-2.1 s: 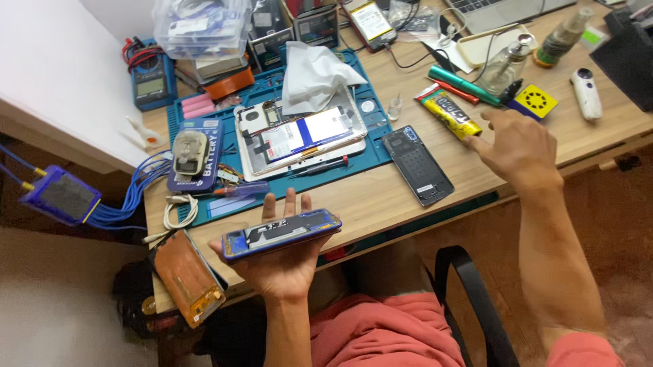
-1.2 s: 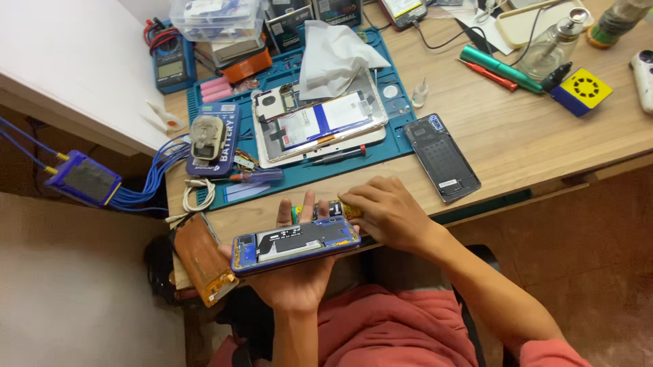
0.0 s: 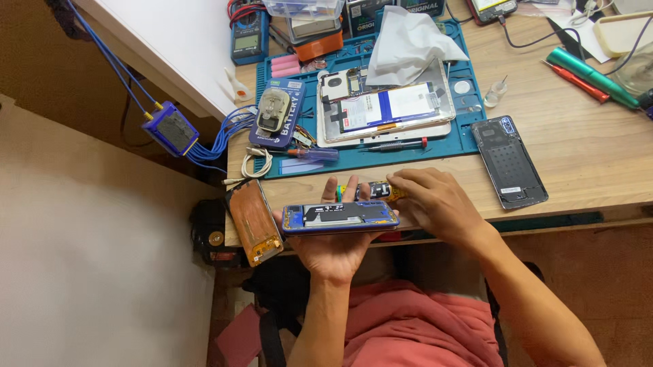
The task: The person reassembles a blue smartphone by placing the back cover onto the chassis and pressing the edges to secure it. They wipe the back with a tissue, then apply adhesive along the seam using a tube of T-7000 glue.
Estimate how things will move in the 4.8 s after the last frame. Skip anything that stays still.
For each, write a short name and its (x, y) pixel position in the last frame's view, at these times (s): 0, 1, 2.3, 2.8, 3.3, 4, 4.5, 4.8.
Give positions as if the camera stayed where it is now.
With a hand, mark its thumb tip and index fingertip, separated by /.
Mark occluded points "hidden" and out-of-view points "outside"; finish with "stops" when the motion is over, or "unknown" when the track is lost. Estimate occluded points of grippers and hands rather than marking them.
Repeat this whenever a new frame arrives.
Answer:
blue smartphone chassis: (339, 216) (340, 229) (391, 209) (450, 188) (478, 176) (471, 179) (468, 174) (453, 181)
blue phone back cover with black inside: (509, 162) (509, 162) (509, 162) (509, 162) (509, 162) (521, 168) (537, 167) (545, 172)
yellow T-7000 glue tube: (371, 192) (358, 196) stops
left hand: (276, 218)/(335, 186) (278, 230)/(335, 175) (403, 211)/(403, 198) (452, 183)/(455, 179) (481, 166)/(485, 162) (479, 174)/(487, 160) (477, 171)/(490, 157) (460, 178)/(470, 156)
right hand: (397, 211)/(390, 185) (366, 246)/(344, 237) (415, 226)/(406, 223) (603, 158)/(600, 140) (563, 134)/(577, 116) (566, 160)/(536, 149) (576, 159)/(520, 157) (590, 169)/(541, 156)

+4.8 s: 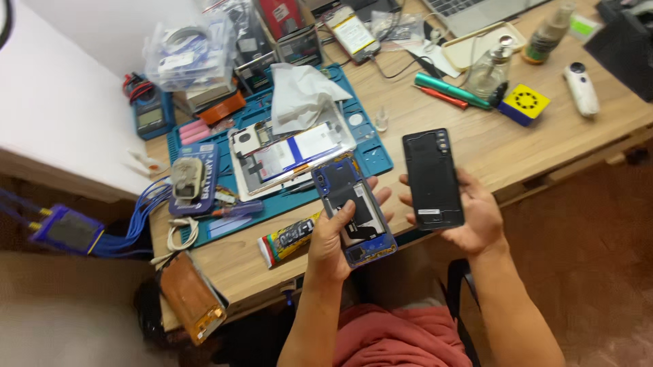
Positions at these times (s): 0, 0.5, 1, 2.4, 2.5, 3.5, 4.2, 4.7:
blue smartphone chassis: (354, 211) (295, 237) (292, 232) (295, 231) (295, 231) (295, 234) (317, 241) (321, 240)
blue phone back cover with black inside: (433, 179) (391, 194) (292, 231) (305, 227) (305, 227) (305, 230) (324, 238) (327, 238)
left hand: (358, 207)/(363, 185) (259, 232)/(288, 206) (265, 244)/(286, 216) (274, 245)/(300, 205) (274, 244)/(302, 204) (282, 239)/(309, 206) (275, 236)/(318, 219) (279, 229)/(307, 220)
right hand: (457, 172)/(421, 169) (409, 193)/(372, 188) (286, 262)/(285, 222) (297, 262)/(290, 218) (296, 265)/(290, 219) (292, 286)/(271, 230) (330, 216)/(339, 235) (337, 218)/(339, 234)

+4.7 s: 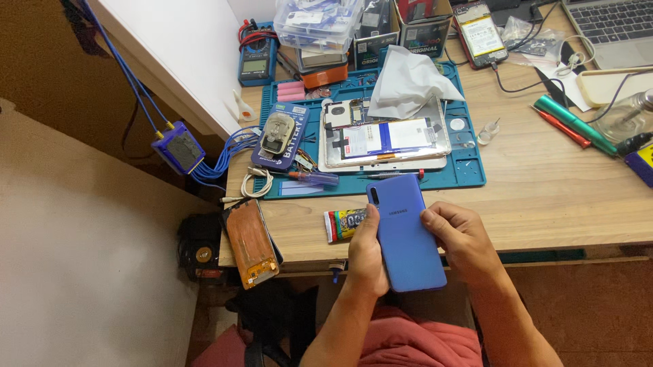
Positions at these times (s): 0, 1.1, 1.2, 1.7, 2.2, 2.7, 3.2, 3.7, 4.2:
blue smartphone chassis: (406, 233) (401, 195) (400, 195) (397, 195) (398, 198) (389, 194) (391, 200) (394, 204) (391, 214)
blue phone back cover with black inside: (406, 233) (401, 195) (400, 195) (397, 195) (398, 198) (389, 194) (391, 200) (394, 204) (391, 214)
left hand: (371, 209)/(400, 209) (386, 191)/(392, 193) (386, 190)/(392, 192) (377, 191)/(386, 191) (377, 193)/(389, 192) (367, 199)/(377, 188) (371, 205)/(379, 195) (374, 201)/(378, 192) (374, 208)/(395, 183)
right hand: (426, 218)/(422, 233) (424, 242)/(400, 232) (425, 244)/(399, 234) (411, 252)/(428, 212) (410, 255)/(422, 222) (441, 246)/(420, 231) (429, 242)/(419, 250) (433, 251)/(443, 215) (419, 268)/(409, 261)

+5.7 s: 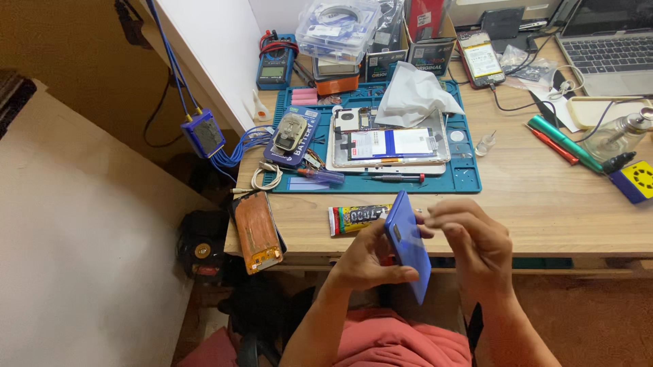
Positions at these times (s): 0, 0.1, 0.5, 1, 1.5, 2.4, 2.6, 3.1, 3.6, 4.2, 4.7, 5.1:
blue smartphone chassis: (407, 245) (410, 260) (410, 288) (411, 292) (395, 283) (384, 260) (382, 254) (388, 234) (398, 224) (402, 208) (401, 207) (392, 213)
blue phone back cover with black inside: (409, 245) (412, 260) (411, 288) (411, 292) (395, 283) (384, 260) (382, 254) (388, 234) (398, 224) (402, 208) (401, 207) (393, 212)
left hand: (414, 281)/(422, 225) (415, 294)/(424, 250) (401, 319)/(429, 291) (399, 319)/(435, 288) (372, 309)/(422, 252) (383, 237)/(387, 232) (380, 234)/(387, 228) (377, 214)/(374, 214) (381, 232)/(382, 227) (386, 213)/(389, 213) (388, 212)/(388, 209) (385, 214)/(386, 202)
right hand: (451, 227)/(431, 231) (421, 235)/(426, 191) (419, 251)/(416, 254) (410, 262)/(409, 231) (412, 240)/(408, 245) (453, 208)/(447, 232) (434, 215)/(424, 229) (406, 245)/(404, 246) (420, 233)/(419, 238) (417, 261)/(398, 251) (414, 258)/(398, 249) (412, 253)/(408, 246)

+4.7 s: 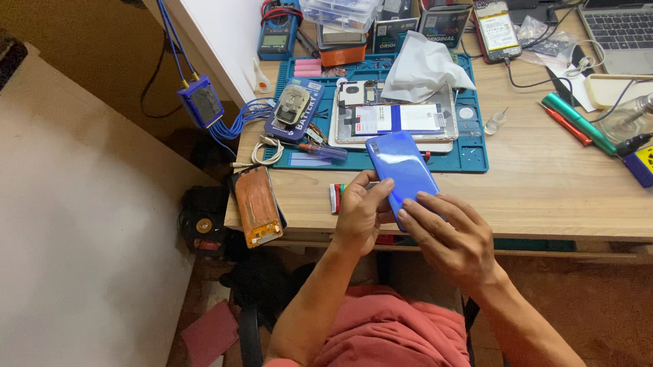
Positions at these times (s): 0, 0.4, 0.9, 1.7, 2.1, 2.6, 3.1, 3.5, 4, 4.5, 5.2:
blue smartphone chassis: (404, 180) (395, 185) (390, 185) (397, 201) (382, 203) (380, 192) (370, 194) (382, 194) (363, 185) (359, 201) (327, 186)
blue phone back cover with black inside: (404, 180) (396, 184) (392, 184) (397, 201) (382, 203) (380, 192) (370, 194) (382, 194) (363, 185) (359, 201) (327, 186)
sliding drawer with teal mat: (449, 246) (449, 246) (449, 246) (449, 246) (449, 246) (449, 246) (449, 246) (449, 246) (444, 250) (452, 280) (439, 285)
left hand: (390, 187)/(391, 184) (388, 187)/(389, 175) (393, 196)/(388, 175) (403, 218)/(396, 185) (371, 232)/(387, 181) (373, 183)/(375, 177) (371, 192)/(363, 185) (389, 192)/(378, 187) (368, 179)/(359, 174) (364, 200)/(356, 193) (326, 185)/(326, 172)
right hand: (416, 231)/(399, 222) (414, 226)/(410, 219) (417, 235)/(419, 223) (432, 229)/(424, 196) (413, 226)/(410, 231) (406, 223)/(406, 220) (397, 217)/(393, 216) (415, 213)/(404, 227) (442, 268)/(438, 268) (449, 338)/(445, 334) (425, 339)/(430, 338)

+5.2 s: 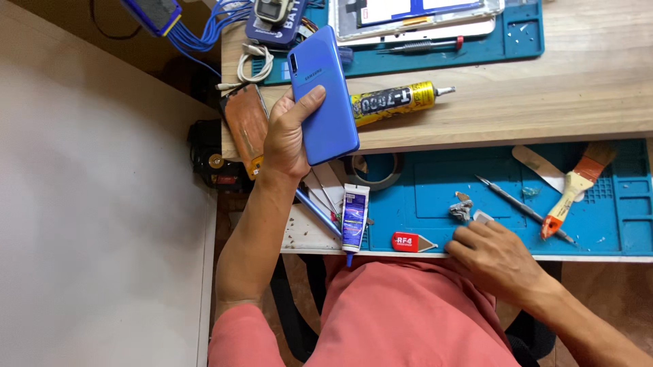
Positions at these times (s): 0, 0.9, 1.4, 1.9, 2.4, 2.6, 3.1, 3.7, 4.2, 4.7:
blue smartphone chassis: (322, 96) (329, 96) (357, 42) (355, 43) (379, 44) (386, 46) (427, 23) (469, 8) (434, 23) (374, 48)
blue phone back cover with black inside: (322, 96) (329, 96) (357, 42) (355, 43) (379, 44) (386, 46) (427, 23) (469, 8) (434, 23) (374, 48)
sliding drawer with teal mat: (464, 201) (472, 167) (479, 169) stops
left hand: (320, 94)/(322, 77) (325, 91)/(332, 83) (360, 32)/(354, 31) (348, 31)/(355, 21) (375, 31)/(378, 25) (385, 34)/(386, 27) (428, 5)/outside outside (436, 7)/outside (371, 37)/(375, 23)
right hand: (447, 257)/(453, 257) (448, 197)/(453, 200) outside outside outside outside outside outside outside outside

